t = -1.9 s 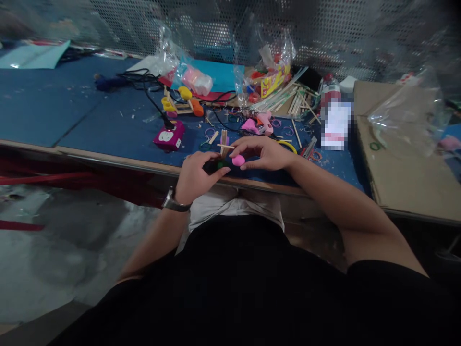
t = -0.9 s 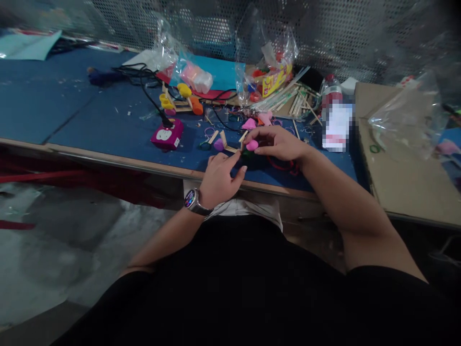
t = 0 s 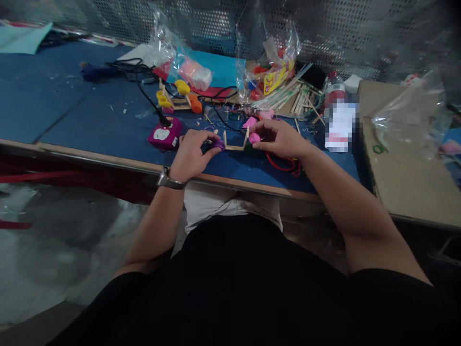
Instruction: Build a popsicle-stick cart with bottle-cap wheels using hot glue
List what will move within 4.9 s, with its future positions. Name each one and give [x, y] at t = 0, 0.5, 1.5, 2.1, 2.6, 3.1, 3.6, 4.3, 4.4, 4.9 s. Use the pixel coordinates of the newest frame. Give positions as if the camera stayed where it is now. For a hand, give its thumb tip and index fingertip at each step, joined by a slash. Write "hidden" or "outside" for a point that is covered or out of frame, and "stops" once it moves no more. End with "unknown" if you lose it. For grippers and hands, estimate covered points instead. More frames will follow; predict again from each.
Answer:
right hand: [251, 148]/[248, 135] [247, 154]/[250, 138] [250, 155]/[251, 134] [249, 157]/[247, 141] [247, 149]/[245, 145] [247, 147]/[246, 141] [247, 138]/[273, 143] [242, 145]/[270, 142] [241, 146]/[270, 142] [240, 141]/[268, 141]

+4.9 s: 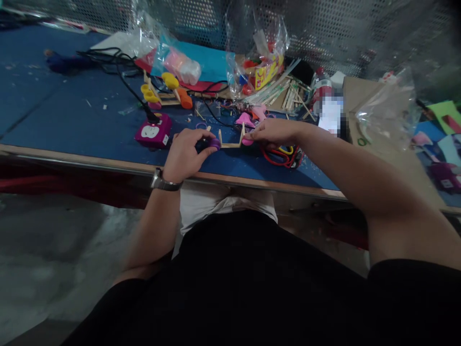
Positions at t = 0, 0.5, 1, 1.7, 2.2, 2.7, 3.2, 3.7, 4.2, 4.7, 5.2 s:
popsicle-stick cart frame with pink and purple wheels: [230, 145] [232, 145] [230, 146] [241, 139] stops
left hand: [215, 147]/[215, 140] [217, 147]/[216, 141] [216, 148]/[215, 141] [241, 149]/[237, 134] [243, 148]/[238, 141] [243, 146]/[237, 143] [249, 147]/[241, 140] [250, 145]/[237, 144] [245, 148]/[236, 144] stops
right hand: [235, 138]/[263, 137] [241, 149]/[242, 136] [239, 145]/[241, 140] [242, 137]/[265, 141] [235, 138]/[259, 142] [236, 141]/[255, 140] [234, 138]/[254, 141] [238, 137]/[250, 136] [246, 150]/[243, 141] [241, 148]/[245, 144] [239, 146]/[244, 143]

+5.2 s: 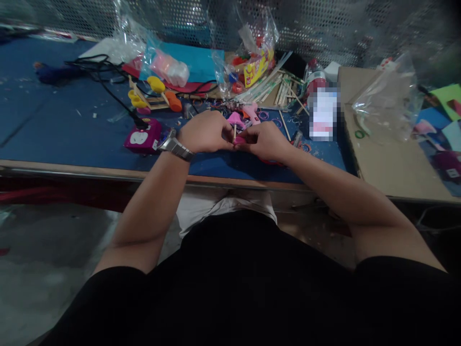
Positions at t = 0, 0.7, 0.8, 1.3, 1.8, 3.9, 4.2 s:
popsicle-stick cart frame with pink and purple wheels: [235, 138] [235, 138] [235, 137] [235, 138] [236, 137] [219, 147] [211, 149]
left hand: [236, 147]/[229, 145] [239, 149]/[232, 145] [238, 148]/[232, 144] [242, 149]/[232, 145] [235, 147]/[230, 145] [207, 155]/[209, 142] [203, 159]/[200, 154]
right hand: [231, 147]/[236, 144] [227, 142]/[232, 143] [228, 144]/[232, 145] [229, 145]/[230, 145] [234, 147]/[234, 142] [234, 148]/[230, 139] [243, 129]/[237, 119]

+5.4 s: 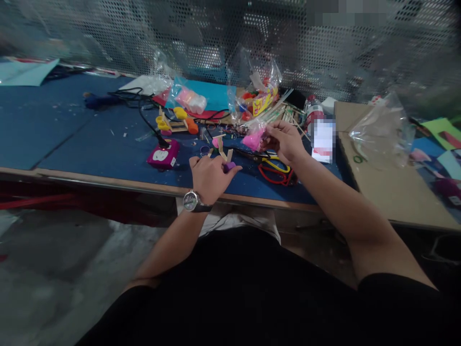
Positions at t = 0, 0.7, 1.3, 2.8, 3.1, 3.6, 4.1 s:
small clear bag of pink clay: [254, 139] [242, 174] [237, 175] [236, 182] stops
left hand: [239, 166]/[226, 171] [249, 183]/[238, 176] [243, 181]/[230, 185] [252, 193]/[239, 165] [251, 193]/[237, 165] [249, 193]/[238, 167] [254, 196]/[237, 166]
right hand: [262, 125]/[266, 131] [248, 164]/[250, 162] [244, 168]/[240, 163] [242, 186]/[246, 177] [241, 190]/[245, 179] [242, 181]/[242, 172] [241, 183]/[242, 173]

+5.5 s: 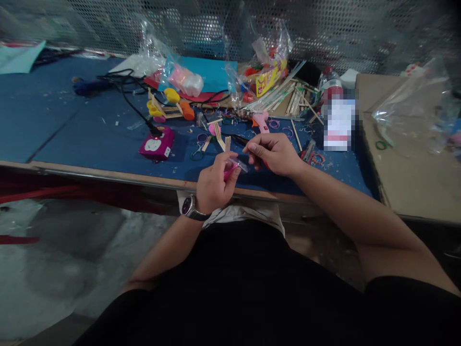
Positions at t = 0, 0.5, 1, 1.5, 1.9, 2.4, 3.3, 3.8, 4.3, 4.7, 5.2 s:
small clear bag of pink clay: [233, 170] [235, 169] [235, 169] [237, 166] [234, 166] [236, 166] [234, 162] stops
left hand: [239, 169]/[237, 154] [237, 170]/[240, 156] [235, 170]/[240, 151] [237, 172]/[242, 151] [248, 178]/[232, 146] [245, 176]/[239, 153] [229, 158]/[225, 169] stops
right hand: [245, 146]/[245, 154] [237, 168]/[244, 163] [240, 169]/[234, 168] [240, 175]/[238, 175] [244, 159]/[244, 158] [245, 167]/[242, 163] [244, 169]/[237, 164] [244, 158]/[245, 162] [241, 171]/[236, 161] [244, 157]/[243, 157] [243, 167]/[244, 152]

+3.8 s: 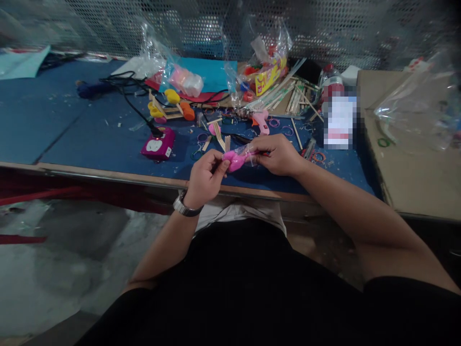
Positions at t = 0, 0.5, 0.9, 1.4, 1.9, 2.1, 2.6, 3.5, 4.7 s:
small clear bag of pink clay: [235, 160] [235, 161] [235, 159] [235, 158] [234, 166] [233, 164] [205, 157] [197, 148] [235, 169]
small pinch of pink clay: hidden hidden hidden [251, 148] [249, 156] [259, 136] [263, 133] [263, 141] hidden
left hand: [232, 160]/[225, 166] [233, 160]/[226, 168] [231, 159]/[224, 167] [232, 158]/[225, 166] [247, 176]/[237, 152] [240, 169]/[238, 157] [214, 162]/[208, 146] [203, 150]/[196, 137] [246, 175]/[237, 165]
right hand: [244, 157]/[245, 161] [241, 169]/[236, 160] [243, 156]/[243, 156] [242, 166]/[243, 151] [240, 166]/[245, 164] [247, 145]/[253, 144] [254, 135]/[256, 140] [247, 140]/[241, 138] [242, 174]/[240, 170]

